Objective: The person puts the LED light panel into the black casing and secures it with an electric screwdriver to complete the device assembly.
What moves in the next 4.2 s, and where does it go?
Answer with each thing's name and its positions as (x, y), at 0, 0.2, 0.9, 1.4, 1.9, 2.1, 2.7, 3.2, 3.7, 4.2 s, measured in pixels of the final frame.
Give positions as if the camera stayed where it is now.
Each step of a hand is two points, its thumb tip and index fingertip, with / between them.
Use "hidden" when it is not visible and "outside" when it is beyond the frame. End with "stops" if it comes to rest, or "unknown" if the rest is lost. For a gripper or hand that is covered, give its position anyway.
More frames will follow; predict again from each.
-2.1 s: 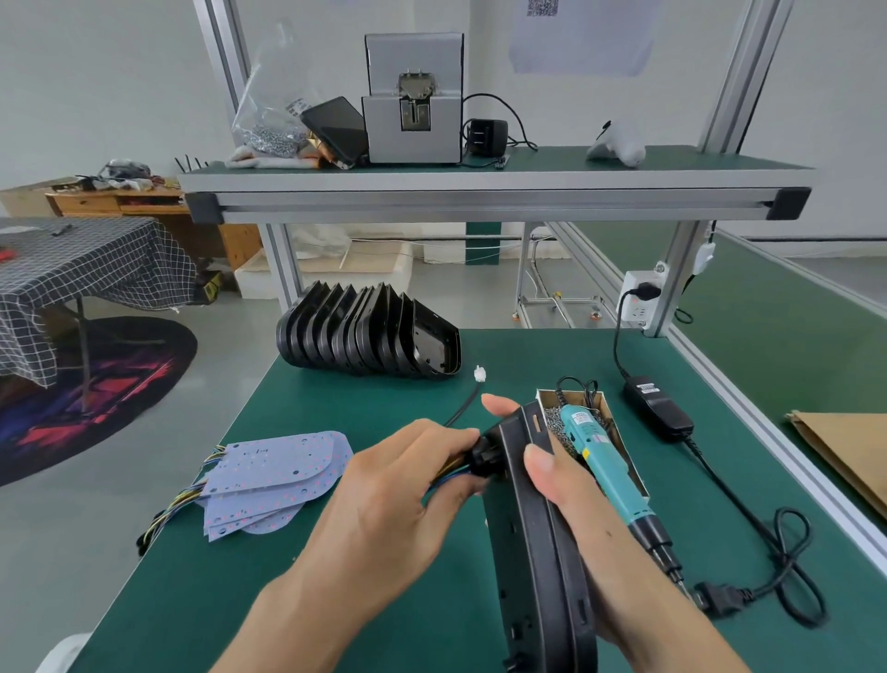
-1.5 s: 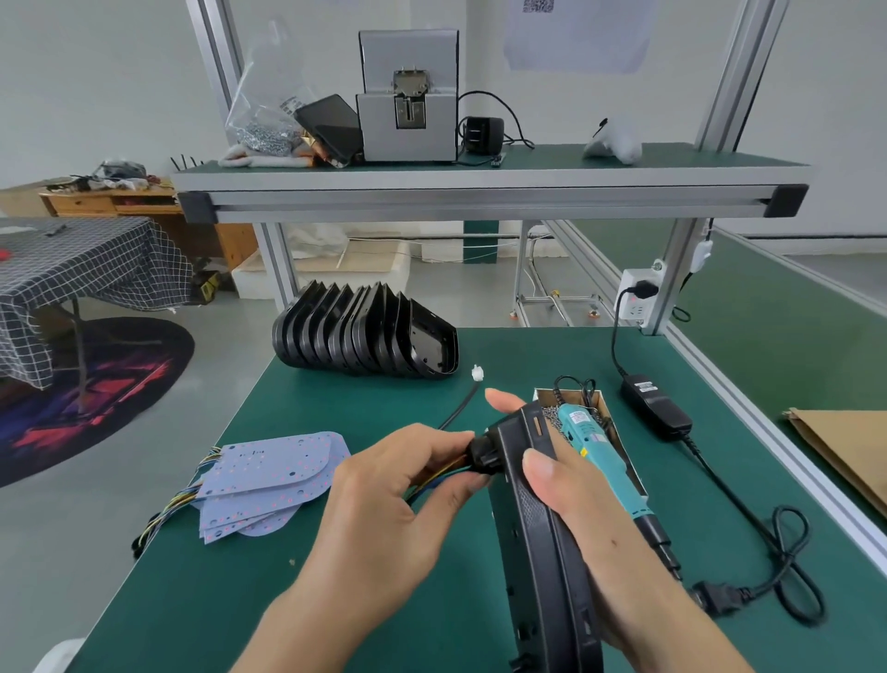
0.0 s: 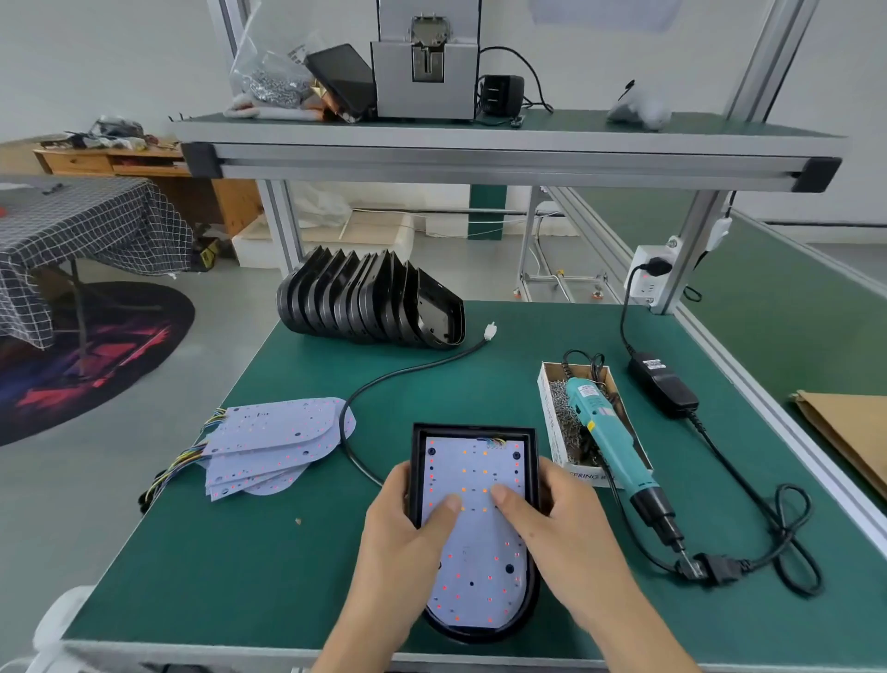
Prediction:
black casing with LED panel: (474, 530) (478, 531) (486, 518) (491, 508) stops
teal electric screwdriver: (615, 452) (615, 452) (627, 446) (847, 417) (770, 453) (763, 440) (763, 428) (817, 419) (853, 415) (847, 419)
left hand: (456, 497)/(456, 474) (464, 510)/(461, 488) (468, 493)/(455, 483) (562, 422)/(563, 432) (593, 440)/(597, 440) (601, 445)/(590, 442) (603, 402)/(587, 422) (574, 468)/(576, 490) (582, 513)/(598, 515) (572, 502)/(596, 503)
right hand: (498, 488)/(495, 475) (499, 487)/(495, 476) (613, 446)/(637, 459) (777, 415)/(762, 374) (702, 450)/(697, 412) (698, 435)/(694, 400) (693, 420)/(695, 387) (790, 392)/(740, 371) (821, 382)/(761, 355) (804, 400)/(753, 363)

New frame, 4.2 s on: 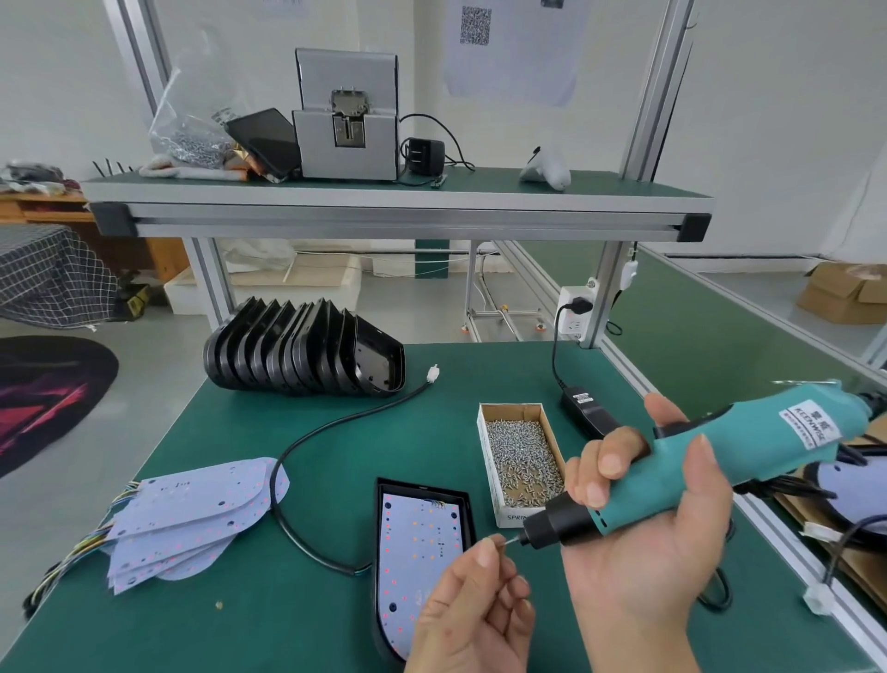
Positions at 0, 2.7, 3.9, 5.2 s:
teal electric screwdriver: (707, 458) (633, 493) (540, 521) (520, 524)
left hand: (496, 554)/(518, 553) (362, 552)/(345, 582) (405, 573)/(380, 584) (402, 575)/(377, 585)
right hand: (682, 438)/(637, 407) (601, 468)/(590, 459) (498, 503)/(489, 499) (471, 512)/(464, 490)

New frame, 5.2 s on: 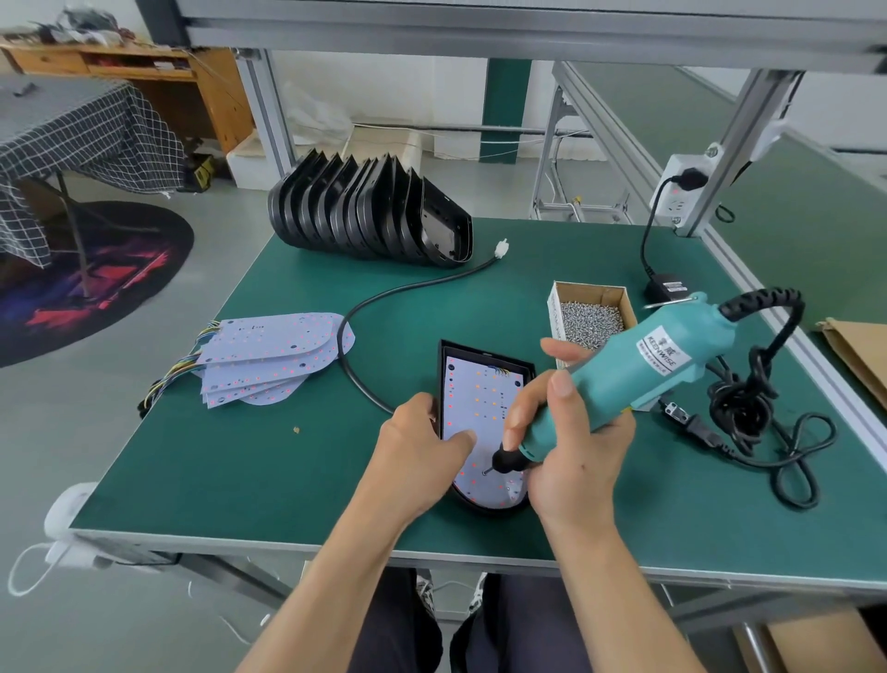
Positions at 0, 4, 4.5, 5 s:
black casing with LED panel: (485, 426) (488, 397) stops
teal electric screwdriver: (619, 380) hidden hidden (742, 345)
left hand: (464, 428)/(439, 434) (525, 404)/(551, 393) (523, 402)/(552, 388) (446, 371)/(420, 370)

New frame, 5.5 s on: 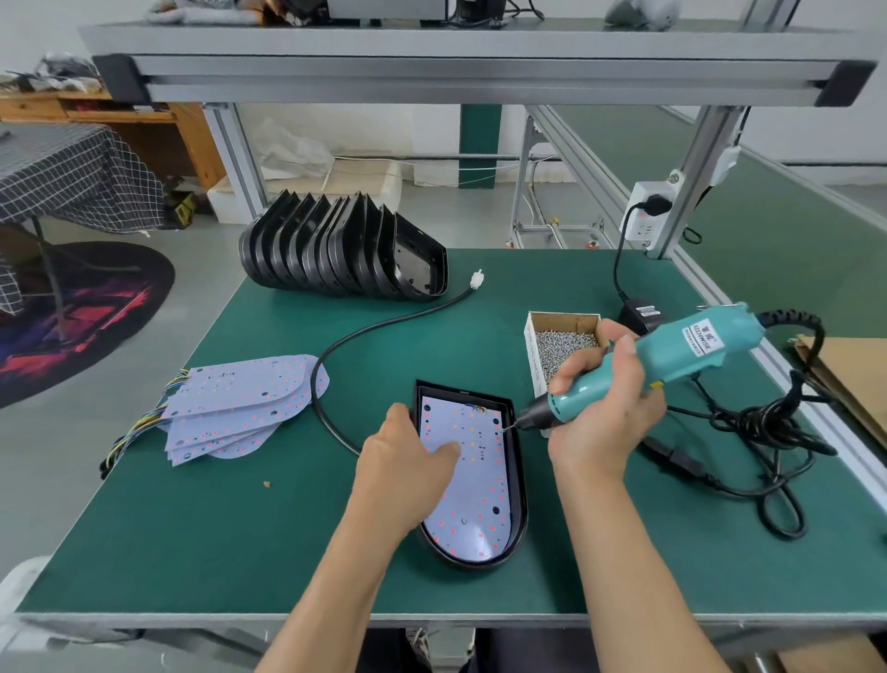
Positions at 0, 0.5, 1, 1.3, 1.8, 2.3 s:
teal electric screwdriver: (644, 364) (637, 364) (625, 359) (620, 358) (615, 355) (692, 348)
right hand: (619, 342)/(597, 328) (611, 342)/(591, 331) (594, 338)/(580, 336) (581, 332)/(574, 342) (572, 330)/(571, 341) (648, 315)/(632, 320)

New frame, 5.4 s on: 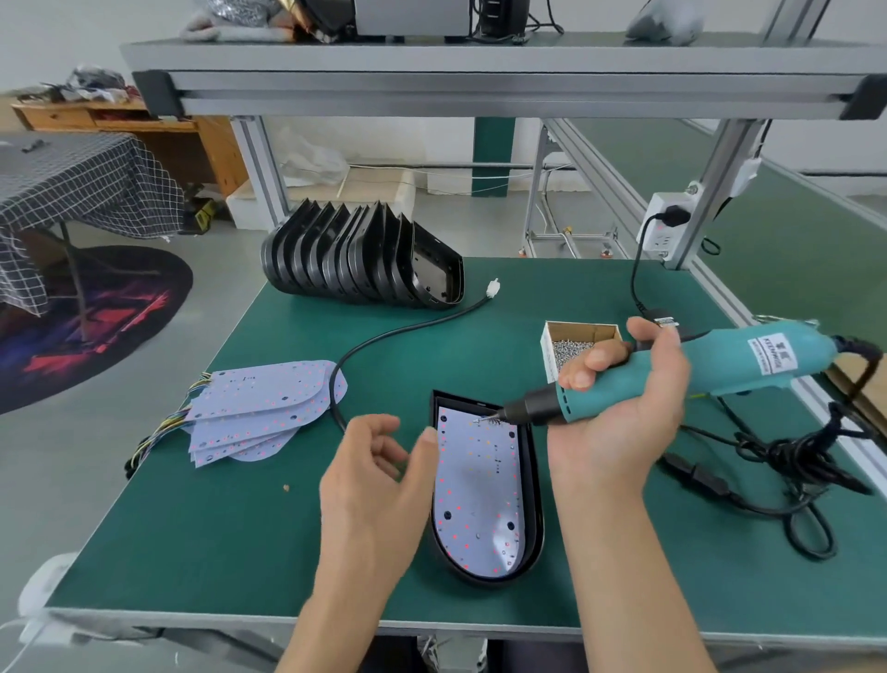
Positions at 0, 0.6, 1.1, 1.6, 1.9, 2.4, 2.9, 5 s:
black casing with LED panel: (484, 486) (482, 485) (483, 484) (482, 485) (483, 484) (481, 487) (481, 489) (390, 390)
teal electric screwdriver: (672, 369) (594, 357) (595, 353) (589, 351) (588, 349) (584, 353) (659, 321) (613, 399)
left hand: (428, 428)/(405, 424) (448, 462)/(420, 479) (448, 459)/(423, 475) (450, 458)/(426, 478) (450, 457)/(427, 476) (447, 459)/(424, 479) (442, 464)/(421, 485) (363, 380)/(419, 366)
right hand: (646, 339)/(641, 333) (557, 327)/(546, 333) (558, 323)/(542, 328) (544, 321)/(538, 338) (542, 318)/(535, 335) (539, 320)/(535, 341) (607, 289)/(588, 303) (434, 509)/(438, 448)

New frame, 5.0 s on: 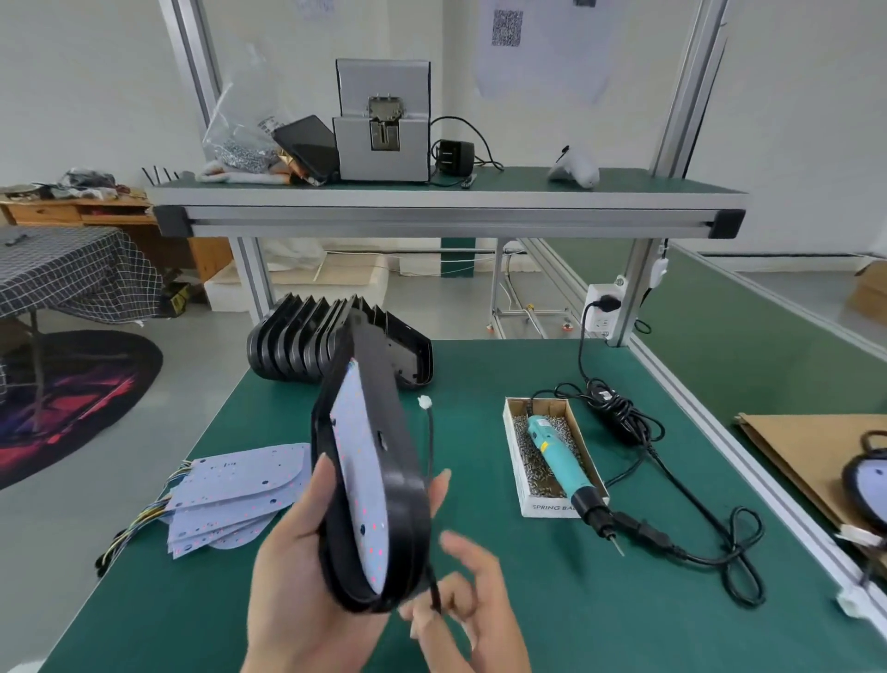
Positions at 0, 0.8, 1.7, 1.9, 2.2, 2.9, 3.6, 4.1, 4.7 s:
black casing with LED panel: (369, 469) (348, 568) (425, 518) (411, 513) (446, 507) outside outside outside outside
left hand: (347, 461)/(392, 447) (315, 542)/(319, 508) (386, 503)/(386, 475) (375, 503)/(374, 472) (415, 481)/(418, 449) (882, 599)/(855, 540) outside outside outside
right hand: (407, 582)/(410, 521) (412, 472)/(463, 462) (520, 446)/(525, 477) (517, 492)/(492, 472) (622, 510)/(518, 498) outside/(872, 664) outside outside outside

